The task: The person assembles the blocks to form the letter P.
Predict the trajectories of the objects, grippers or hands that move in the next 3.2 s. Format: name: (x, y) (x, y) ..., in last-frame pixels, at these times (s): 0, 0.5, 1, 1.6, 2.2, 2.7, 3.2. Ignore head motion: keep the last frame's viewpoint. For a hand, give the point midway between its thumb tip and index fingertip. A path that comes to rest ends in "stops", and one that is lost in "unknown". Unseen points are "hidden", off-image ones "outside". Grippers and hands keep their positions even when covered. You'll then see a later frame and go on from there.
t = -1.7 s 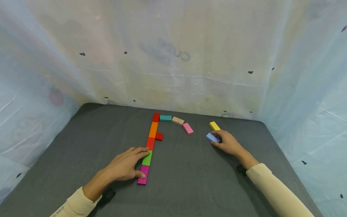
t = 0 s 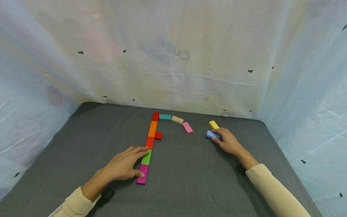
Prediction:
light blue block: (213, 135) (209, 135) (202, 134) (194, 136) (190, 135) (183, 133) (177, 133)
right hand: (210, 135) (206, 136) (198, 135) (192, 136) (188, 137) (182, 134) (176, 134)

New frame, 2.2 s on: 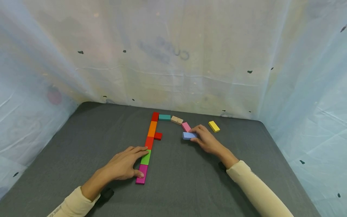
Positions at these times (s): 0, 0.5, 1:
light blue block: (190, 136) (183, 134) (177, 133)
right hand: (188, 137) (182, 134) (175, 134)

